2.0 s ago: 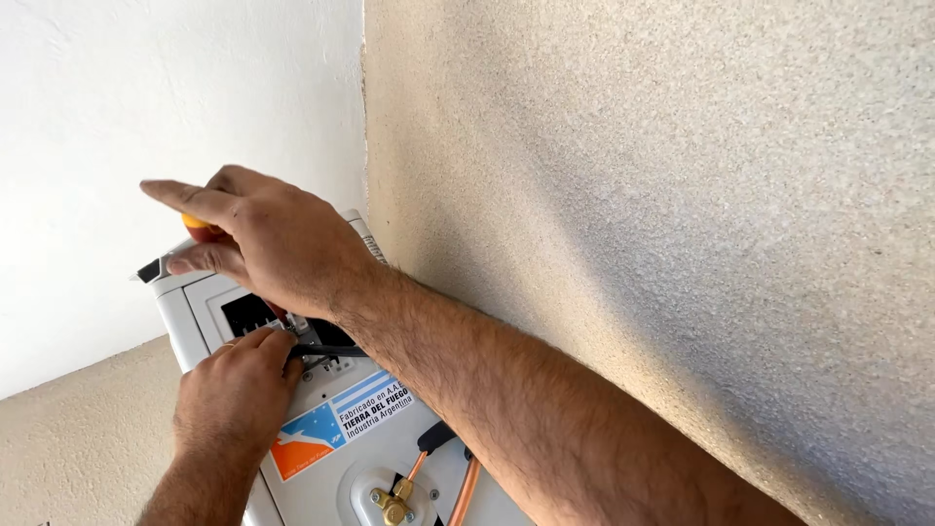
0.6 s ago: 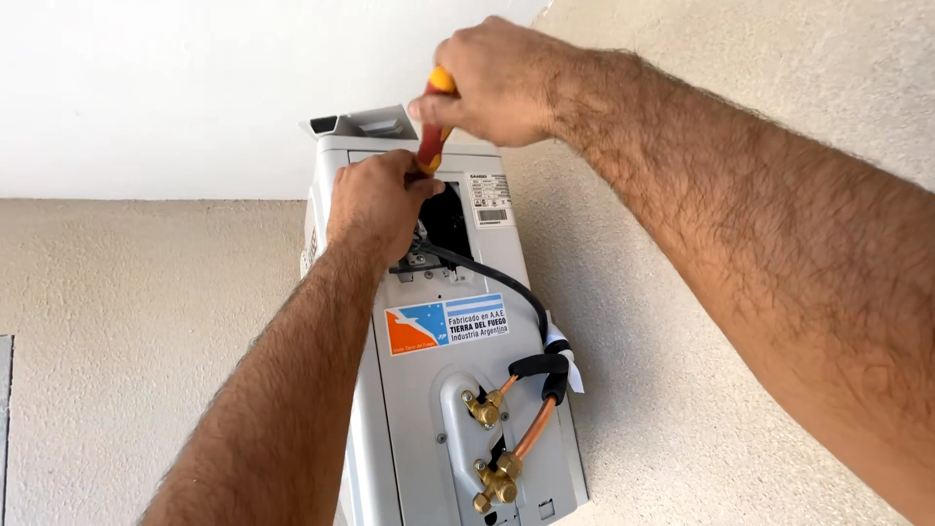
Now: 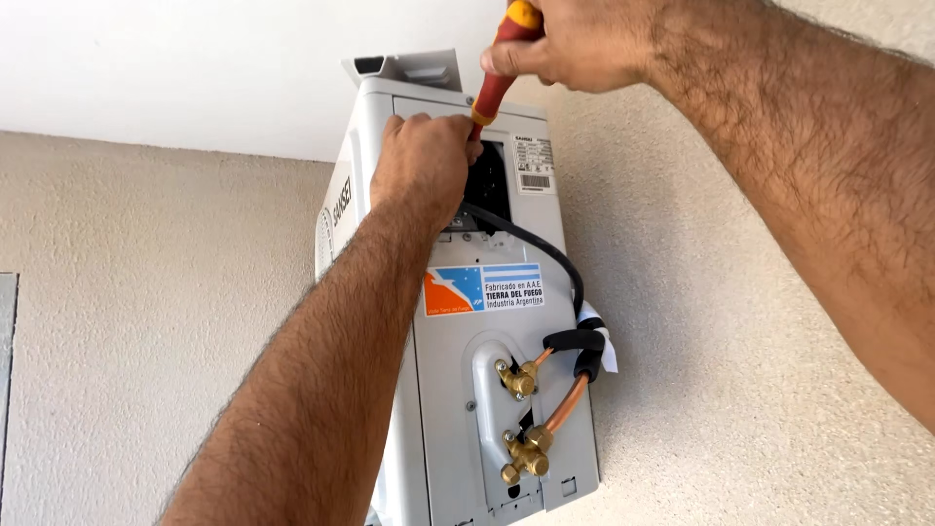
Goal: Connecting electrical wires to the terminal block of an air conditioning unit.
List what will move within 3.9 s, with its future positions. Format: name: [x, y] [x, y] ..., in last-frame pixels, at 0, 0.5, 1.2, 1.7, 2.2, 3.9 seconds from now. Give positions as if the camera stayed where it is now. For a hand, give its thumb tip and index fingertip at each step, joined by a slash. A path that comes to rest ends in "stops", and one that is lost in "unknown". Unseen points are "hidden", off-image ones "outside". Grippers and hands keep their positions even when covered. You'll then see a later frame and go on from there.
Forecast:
red and yellow screwdriver: [494, 88] [511, 76] [503, 86] hidden hidden hidden
black electrical cable: [538, 243] [547, 218] [539, 243] [564, 223] [513, 222] [513, 267]
left hand: [477, 147]/[462, 152] [487, 130]/[477, 136] [479, 153]/[460, 154] [491, 128]/[467, 136] [490, 147]/[486, 158] [446, 219]/[441, 237]
right hand: [490, 75]/[513, 48] [525, 79]/[536, 79] [504, 1]/[494, 38] unknown

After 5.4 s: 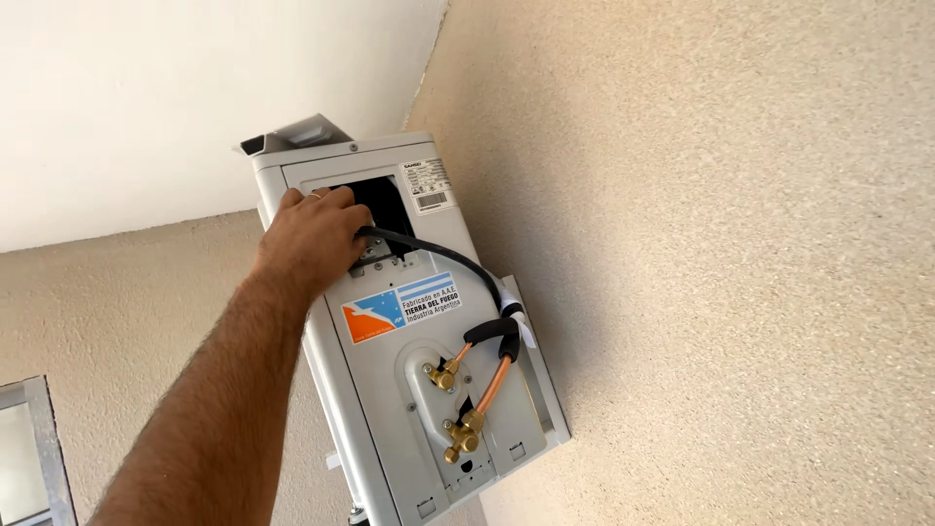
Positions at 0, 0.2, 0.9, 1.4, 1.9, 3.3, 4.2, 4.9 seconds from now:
red and yellow screwdriver: hidden [618, 467] [376, 174] [387, 174] [389, 169] stops
black electrical cable: [443, 251] [440, 257] [448, 256] [452, 255] [455, 252] [460, 261] stops
left hand: [360, 245]/[357, 231] [362, 253]/[359, 241] [368, 250]/[360, 247] [374, 246]/[366, 246] [378, 243]/[369, 242] [373, 258]/[375, 240] [365, 256]/[371, 246] [373, 245]/[372, 241]

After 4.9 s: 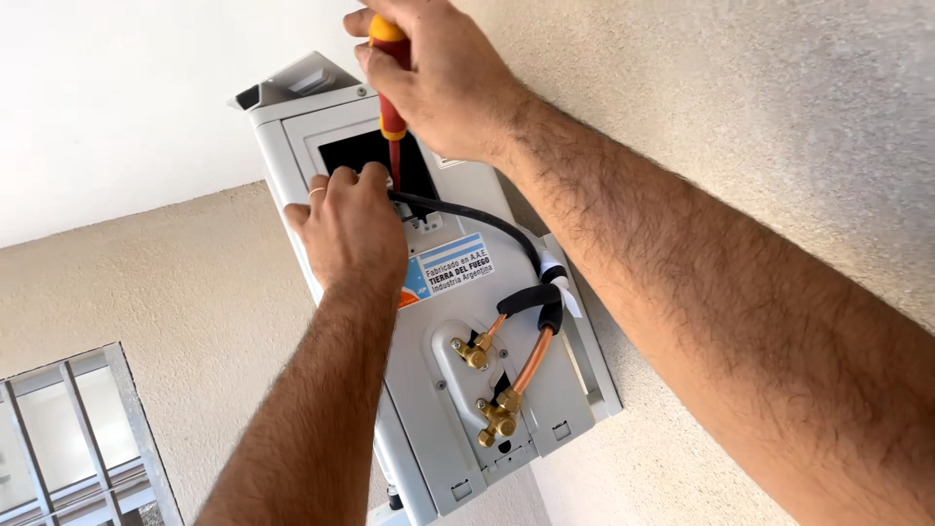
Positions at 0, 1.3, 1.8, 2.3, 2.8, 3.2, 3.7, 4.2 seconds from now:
red and yellow screwdriver: [392, 111] [374, 125] [372, 122] [368, 128] [370, 121] [367, 118] [383, 110] [376, 105]
black electrical cable: [479, 216] [461, 228] [464, 224] [466, 223] [457, 221] [461, 222] [466, 218] [465, 208]
left hand: [381, 204]/[381, 200] [354, 225]/[333, 204] [360, 222]/[345, 209] [360, 213]/[349, 210] [359, 215]/[347, 214] [354, 213]/[349, 218] [352, 209]/[351, 216] [351, 206]/[351, 210]
right hand: [360, 53]/[347, 14] [347, 85]/[312, 0] [345, 85]/[316, 0] [352, 91]/[352, 39] [346, 92]/[382, 46] [335, 79]/[366, 40] [358, 72]/[383, 49] [350, 71]/[396, 72]

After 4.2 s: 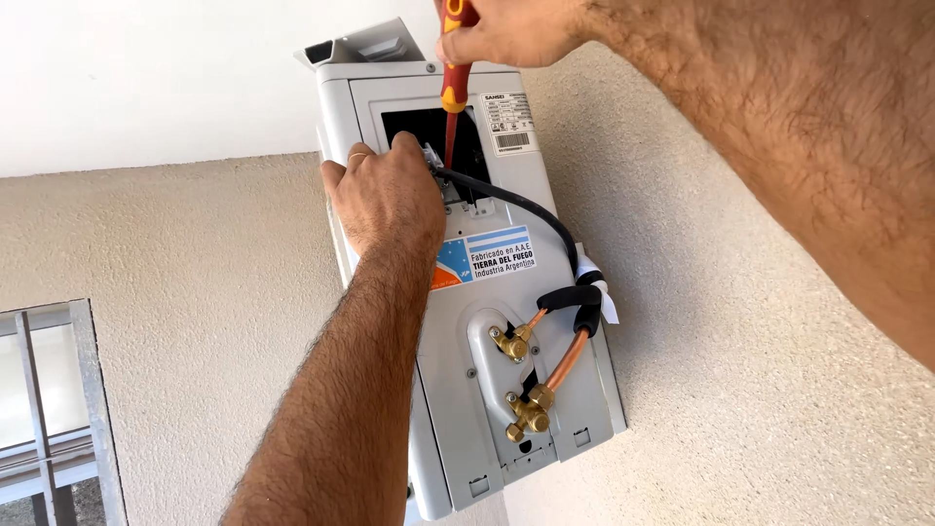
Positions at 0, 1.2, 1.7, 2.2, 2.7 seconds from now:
red and yellow screwdriver: [454, 85] [453, 76] [478, 20] [528, 248] [514, 299]
black electrical cable: [523, 202] [516, 192] [519, 206] [498, 219] [486, 245]
left hand: [410, 182]/[409, 186] [416, 184]/[423, 161] [440, 193]/[459, 176] [438, 217]/[463, 199] [442, 206]/[457, 196]
right hand: [439, 46]/[478, 56] [449, 49]/[470, 59] outside/[505, 0] [520, 279]/[523, 220] [509, 331]/[504, 259]

